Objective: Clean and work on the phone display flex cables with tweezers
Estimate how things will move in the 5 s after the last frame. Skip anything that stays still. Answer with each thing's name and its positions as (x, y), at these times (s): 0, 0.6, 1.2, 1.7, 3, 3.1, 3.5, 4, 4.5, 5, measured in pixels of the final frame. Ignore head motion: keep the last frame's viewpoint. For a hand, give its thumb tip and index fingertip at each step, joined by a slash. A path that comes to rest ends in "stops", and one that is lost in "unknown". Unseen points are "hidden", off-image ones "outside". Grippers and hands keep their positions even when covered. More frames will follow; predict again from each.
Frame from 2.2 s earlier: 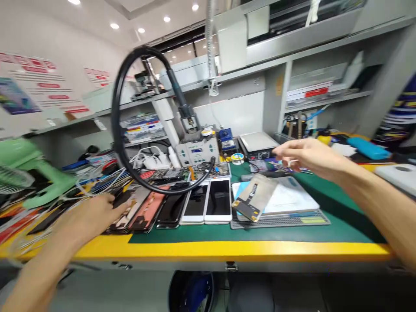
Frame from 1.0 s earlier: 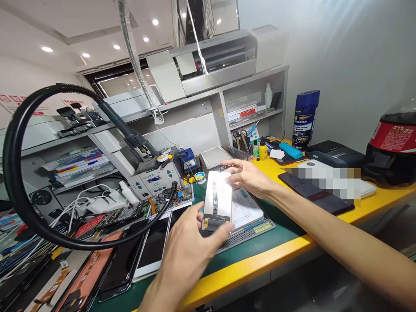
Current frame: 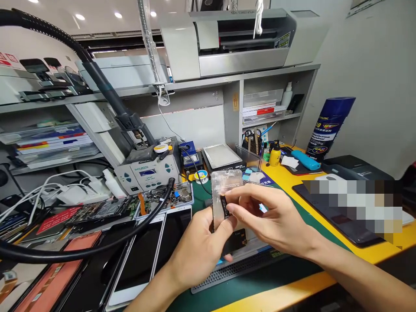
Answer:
silver-backed phone display with flex cables: (228, 208) (232, 207) (229, 205) (213, 201) (215, 204) (218, 205) (214, 201) (218, 207) (217, 205) (219, 208)
left hand: (244, 222)/(246, 224) (237, 224)/(230, 246) (240, 225)/(236, 243) (226, 206)/(230, 209) (217, 210)/(227, 211) (212, 208)/(229, 208) (214, 200)/(223, 198) (215, 203)/(229, 203) (215, 205)/(228, 202) (218, 204)/(228, 202)
right hand: (234, 207)/(225, 199) (237, 210)/(230, 208) (238, 213)/(228, 212) (236, 229)/(226, 230) (234, 211)/(228, 212) (232, 216)/(227, 217) (231, 224)/(227, 219) (224, 219)/(220, 218) (224, 220)/(223, 222) (224, 223)/(221, 225)

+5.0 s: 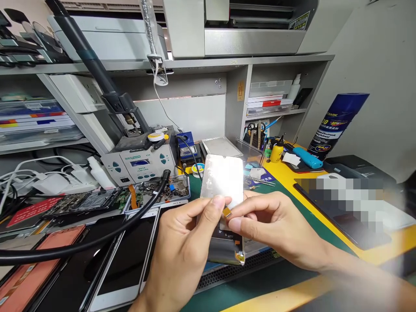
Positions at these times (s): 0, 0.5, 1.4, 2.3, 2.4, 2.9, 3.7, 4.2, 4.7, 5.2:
silver-backed phone display with flex cables: (223, 206) (222, 208) (221, 206) (225, 208) (225, 209) (223, 207) (225, 207) (222, 205) (206, 188) (204, 190)
left hand: (223, 202)/(234, 200) (229, 205)/(239, 214) (229, 207)/(234, 232) (232, 209)/(236, 234) (230, 207)/(239, 227) (231, 211)/(239, 222) (231, 207)/(240, 211) (227, 202)/(235, 208) (212, 196)/(219, 191) (208, 198)/(212, 189)
right hand: (231, 224)/(225, 226) (231, 222)/(228, 226) (233, 221)/(231, 226) (234, 220)/(236, 228) (234, 219)/(235, 226) (234, 212)/(237, 226) (238, 211)/(239, 225) (234, 213)/(230, 222) (231, 220)/(237, 223) (233, 235)/(237, 247)

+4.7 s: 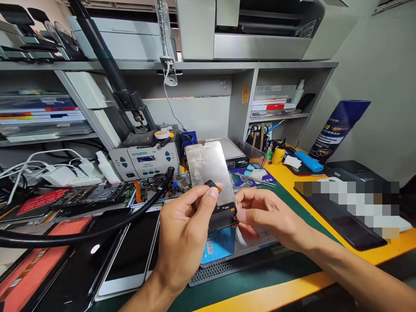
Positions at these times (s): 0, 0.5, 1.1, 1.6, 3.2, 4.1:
silver-backed phone display with flex cables: (212, 184) (210, 185) (207, 184) (207, 186) (188, 190) (185, 193)
metal tweezers with perforated handle: (263, 182) (263, 182) (263, 182) (263, 182) (254, 178) (262, 144)
left hand: (218, 191)/(223, 188) (214, 193)/(217, 185) (215, 194)/(215, 185) (211, 186)/(218, 187) (197, 182)/(209, 180) (178, 176)/(201, 175)
right hand: (235, 214)/(240, 218) (236, 228)/(240, 239) (236, 223)/(237, 238) (233, 218)/(233, 236) (256, 178)/(255, 172) (249, 153)/(249, 146)

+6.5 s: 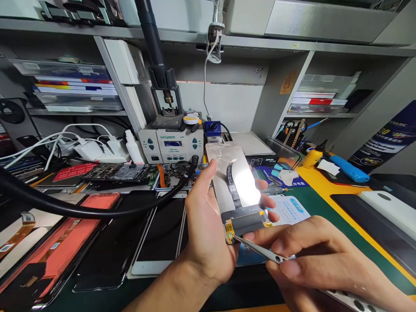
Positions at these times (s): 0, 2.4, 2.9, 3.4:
left hand: (217, 162)/(262, 182) (217, 164)/(260, 184) (217, 163)/(251, 164) (217, 164)/(258, 185)

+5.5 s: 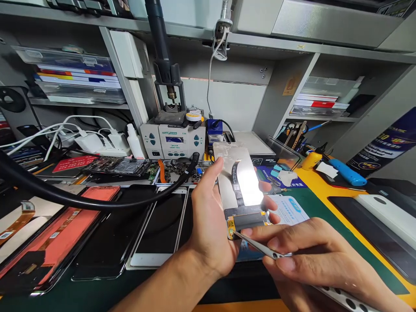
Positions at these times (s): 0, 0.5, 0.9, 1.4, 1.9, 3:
metal tweezers with perforated handle: (299, 270) (299, 268) (302, 270) (303, 271) (308, 270) hidden
left hand: (221, 161)/(259, 180) (221, 160)/(262, 183) (222, 159)/(266, 182) (222, 159)/(270, 180) (219, 159)/(276, 188) (219, 153)/(262, 159)
right hand: (274, 272)/(279, 274) (268, 269)/(286, 295) (275, 257)/(282, 274) (278, 263)/(283, 274) (279, 265)/(286, 276) unknown

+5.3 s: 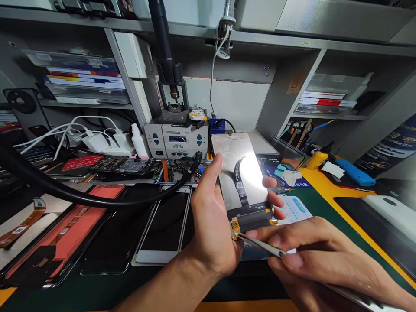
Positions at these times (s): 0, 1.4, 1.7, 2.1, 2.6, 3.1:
silver-backed phone display with flex cables: (242, 184) (233, 183) (234, 184) (235, 186) (246, 190) (250, 198)
metal tweezers with perforated handle: hidden (275, 261) (277, 267) (280, 273) (291, 263) (320, 240)
left hand: (221, 159)/(277, 177) (209, 157)/(244, 164) (209, 158)/(249, 159) (210, 159)/(244, 166) (223, 164)/(264, 172) (226, 167)/(265, 187)

